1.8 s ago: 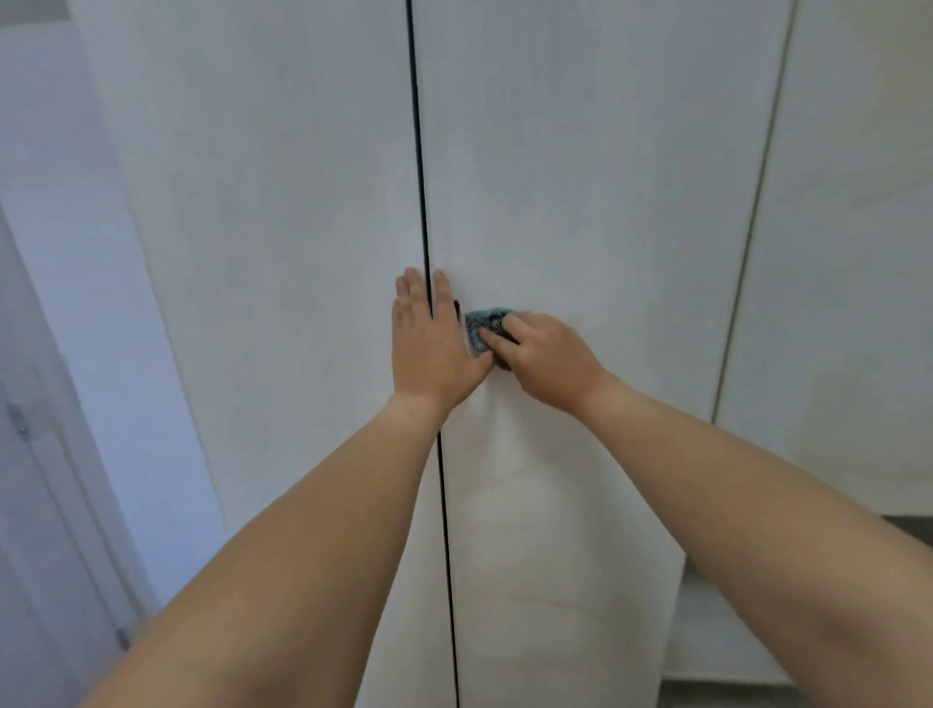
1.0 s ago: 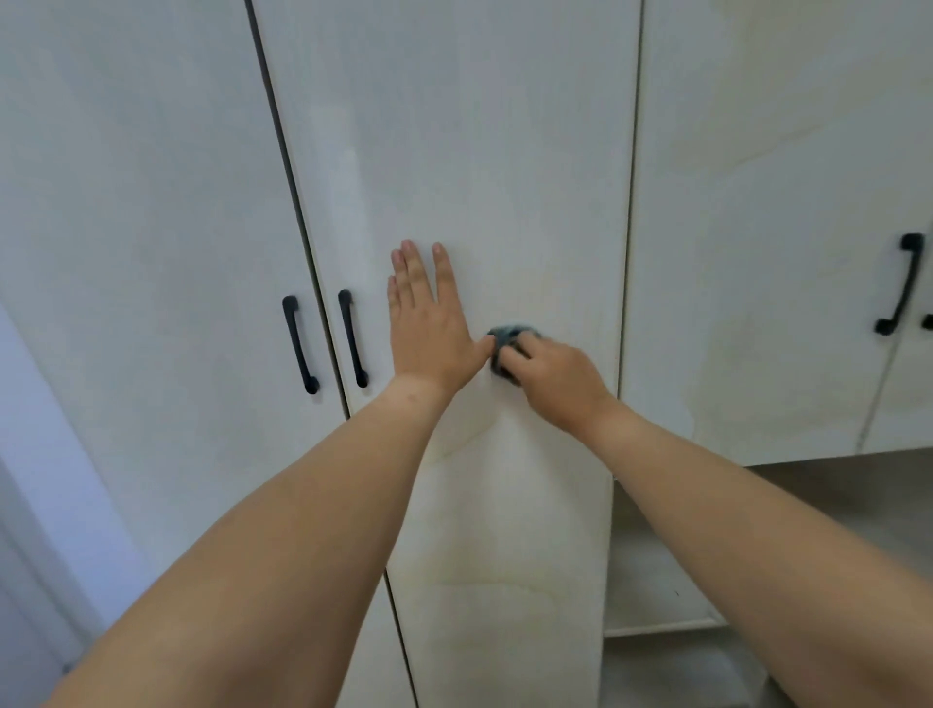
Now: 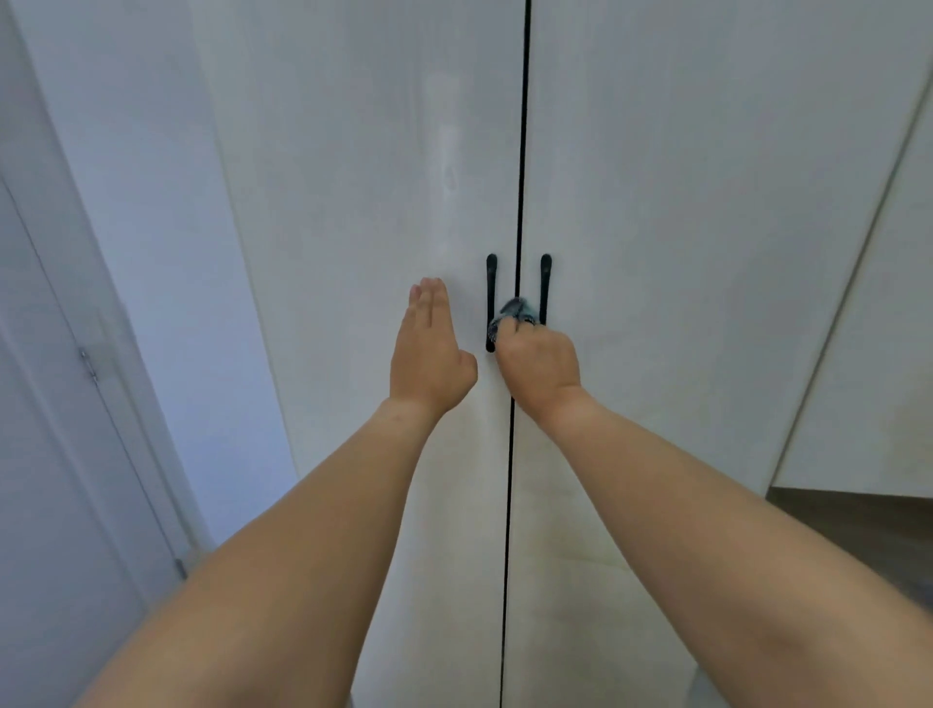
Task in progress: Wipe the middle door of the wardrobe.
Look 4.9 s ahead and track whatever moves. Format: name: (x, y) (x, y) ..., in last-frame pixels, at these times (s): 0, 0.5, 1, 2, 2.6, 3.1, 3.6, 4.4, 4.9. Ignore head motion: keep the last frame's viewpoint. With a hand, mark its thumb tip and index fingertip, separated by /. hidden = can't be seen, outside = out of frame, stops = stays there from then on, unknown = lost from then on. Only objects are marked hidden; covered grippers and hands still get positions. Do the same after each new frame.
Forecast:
blue-gray cleaning cloth: (513, 317) (579, 297) (760, 316) (584, 391) (505, 338) (577, 388) (726, 392) (528, 372) (547, 434)
left hand: (453, 349)/(428, 282) (543, 337)/(524, 256) (663, 347)/(626, 261) (550, 356)/(518, 283) (490, 380)/(450, 310) (535, 415)/(479, 352) (635, 415)/(538, 361) (489, 446)/(469, 388) (500, 461)/(472, 398)
right hand: (539, 358)/(523, 354) (591, 325)/(584, 314) (765, 345)/(770, 321) (606, 413)/(600, 397) (528, 364)/(517, 351) (589, 410)/(580, 396) (732, 415)/(735, 388) (544, 398)/(540, 386) (568, 453)/(559, 441)

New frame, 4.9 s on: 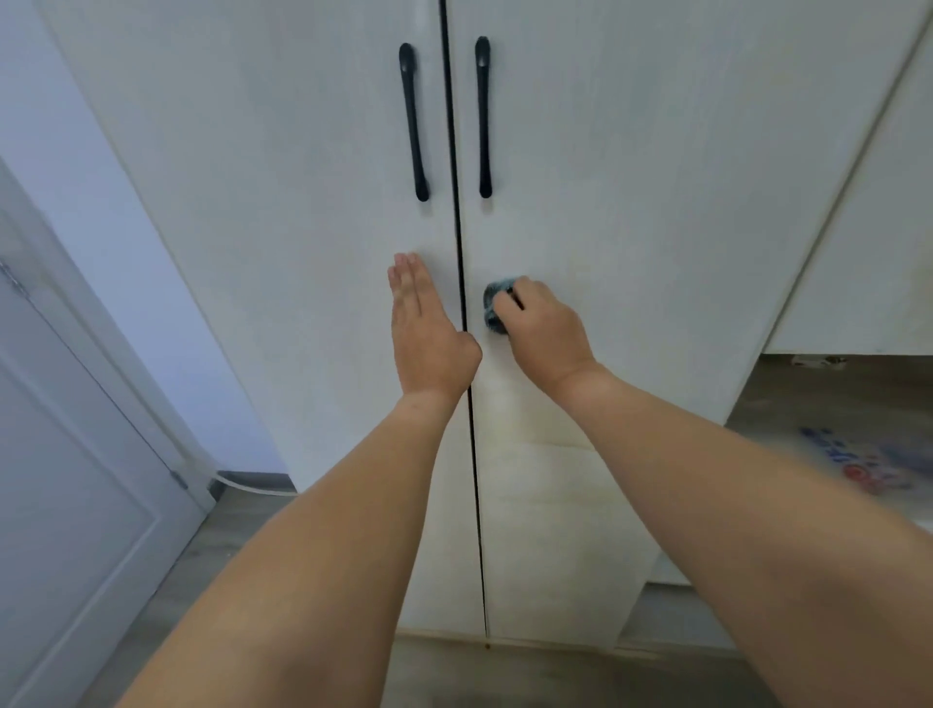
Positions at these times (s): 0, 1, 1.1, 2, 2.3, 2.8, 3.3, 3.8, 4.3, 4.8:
blue-gray cleaning cloth: (500, 304) (772, 263) (740, 279) (464, 344) (499, 317) (526, 360) (723, 340) (688, 362) (507, 388) (481, 361)
left hand: (445, 338)/(405, 263) (617, 317)/(513, 253) (603, 326)/(513, 253) (442, 350)/(408, 284) (465, 357)/(433, 297) (503, 382)/(468, 328) (566, 392)/(494, 332) (572, 388)/(498, 331) (510, 421)/(434, 369) (506, 421)/(433, 368)
right hand: (526, 325)/(513, 310) (781, 294)/(786, 264) (742, 306)/(745, 281) (477, 363)/(473, 354) (511, 331)/(503, 317) (544, 371)/(537, 369) (706, 363)/(712, 338) (671, 383)/(672, 359) (522, 402)/(508, 386) (491, 373)/(487, 366)

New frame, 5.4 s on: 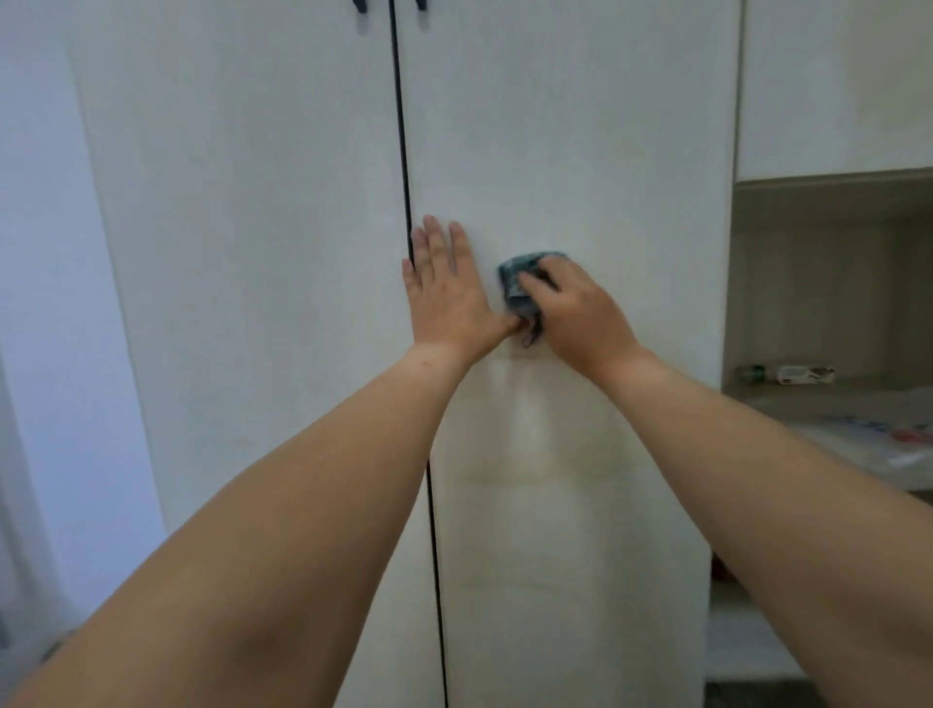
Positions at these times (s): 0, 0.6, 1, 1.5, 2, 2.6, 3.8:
blue-gray cleaning cloth: (528, 283) (638, 276) (505, 310) (435, 353) (592, 309) (567, 353) (476, 396)
left hand: (528, 313)/(444, 222) (546, 324)/(462, 231) (481, 341)/(390, 257) (448, 381)/(377, 278) (495, 376)/(420, 281) (565, 368)/(467, 282) (426, 401)/(373, 327)
right hand: (545, 303)/(535, 275) (653, 304)/(648, 261) (520, 348)/(508, 326) (450, 374)/(451, 379) (591, 320)/(591, 306) (591, 386)/(569, 354) (501, 414)/(478, 394)

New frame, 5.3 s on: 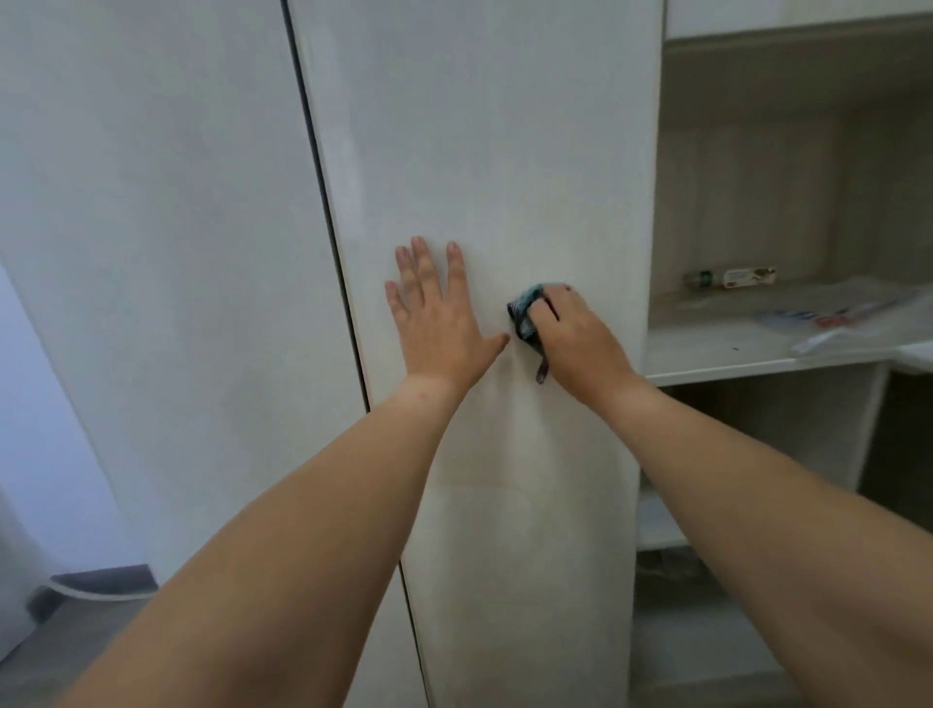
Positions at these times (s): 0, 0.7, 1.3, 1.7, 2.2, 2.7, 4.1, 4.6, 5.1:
blue-gray cleaning cloth: (532, 317) (511, 383) (350, 294) (411, 346) (508, 377) (600, 371) (402, 468) (526, 432) (559, 440)
left hand: (506, 337)/(445, 245) (481, 350)/(420, 266) (379, 406)/(306, 321) (370, 402)/(303, 321) (475, 380)/(412, 297) (508, 388)/(445, 299) (342, 454)/(303, 387) (394, 479)/(365, 420) (441, 480)/(400, 429)
right hand: (552, 328)/(542, 309) (524, 399)/(518, 385) (364, 320)/(353, 298) (419, 366)/(410, 349) (528, 392)/(513, 369) (603, 383)/(604, 355) (410, 467)/(408, 463) (526, 449)/(526, 426) (533, 466)/(553, 437)

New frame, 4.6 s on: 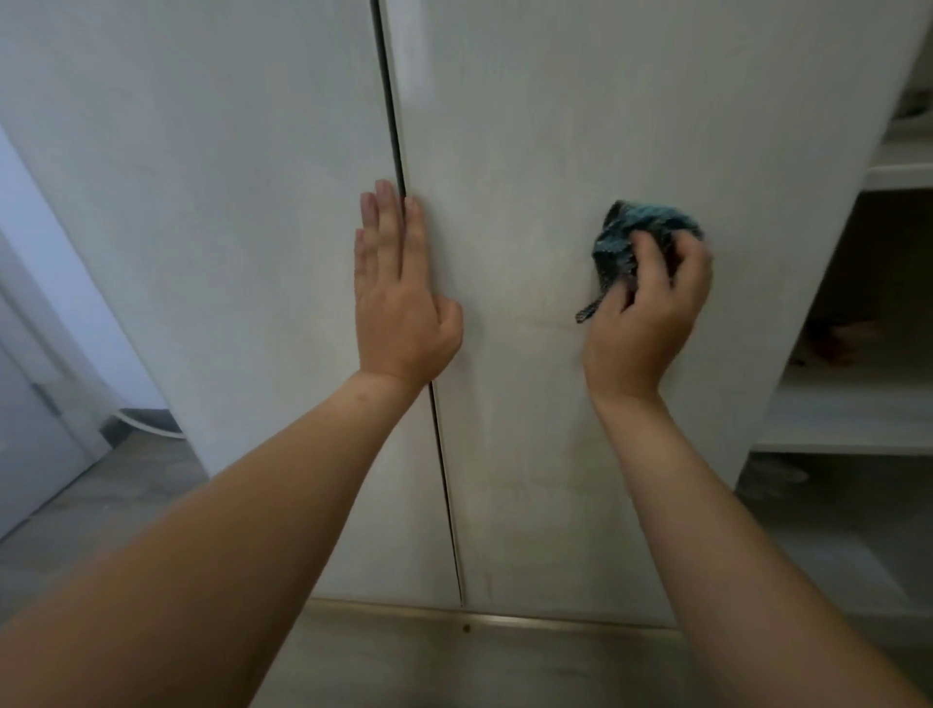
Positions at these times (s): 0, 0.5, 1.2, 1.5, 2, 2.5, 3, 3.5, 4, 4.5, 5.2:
blue-gray cleaning cloth: (639, 248) (690, 263) (738, 279) (757, 301) (495, 297) (469, 317) (541, 296) (608, 337) (668, 400) (734, 427) (517, 394)
left hand: (434, 298)/(397, 200) (499, 311)/(447, 224) (519, 303)/(470, 224) (525, 300)/(469, 225) (438, 331)/(437, 266) (450, 349)/(451, 313) (517, 327)/(524, 307) (585, 369)/(591, 351) (640, 419)/(646, 395) (714, 441)/(716, 433) (503, 415)/(503, 397)
right hand: (633, 274)/(639, 238) (640, 302)/(679, 260) (694, 324)/(724, 275) (708, 345)/(746, 299) (481, 338)/(488, 299) (468, 331)/(464, 310) (554, 319)/(544, 290) (618, 366)/(606, 340) (678, 413)/(668, 394) (743, 445)/(733, 431) (515, 411)/(515, 395)

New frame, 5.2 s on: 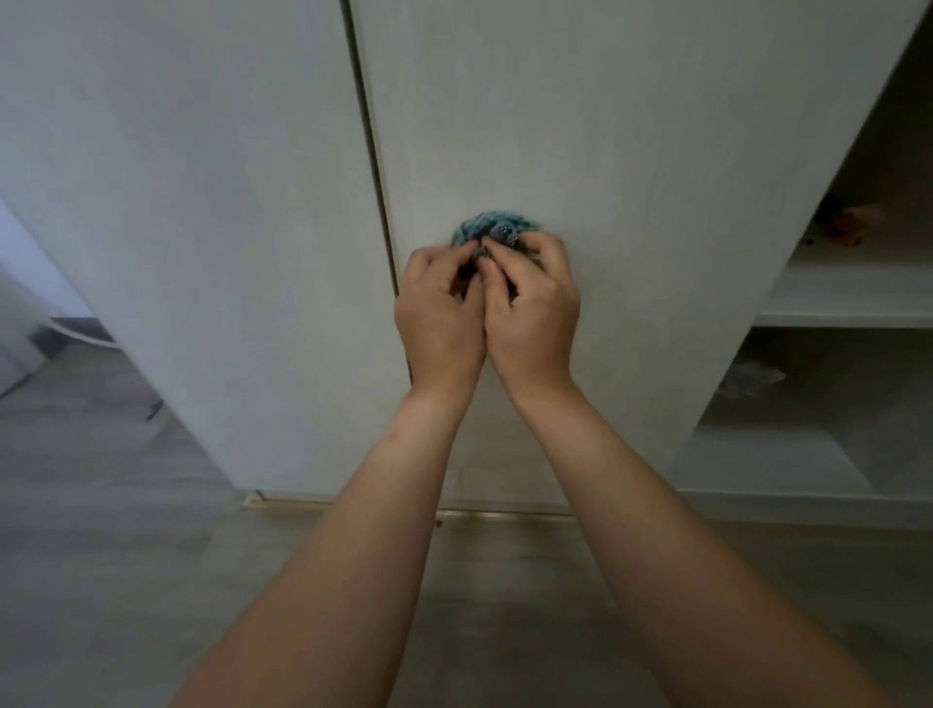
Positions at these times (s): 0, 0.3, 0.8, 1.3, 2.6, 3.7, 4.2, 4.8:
blue-gray cleaning cloth: (494, 241) (430, 258) (437, 298) (485, 303) (580, 390) (596, 405) (436, 438) (461, 441)
left hand: (477, 269)/(478, 247) (408, 288)/(416, 265) (416, 325)/(423, 309) (462, 331)/(466, 319) (573, 412)/(581, 413) (586, 432)/(589, 416) (425, 461)/(436, 454) (455, 462)/(464, 457)
right hand: (491, 259)/(492, 242) (436, 281)/(436, 251) (444, 320)/(443, 298) (493, 320)/(491, 310) (597, 399)/(587, 385) (602, 414)/(596, 406) (439, 441)/(434, 435) (467, 448)/(467, 441)

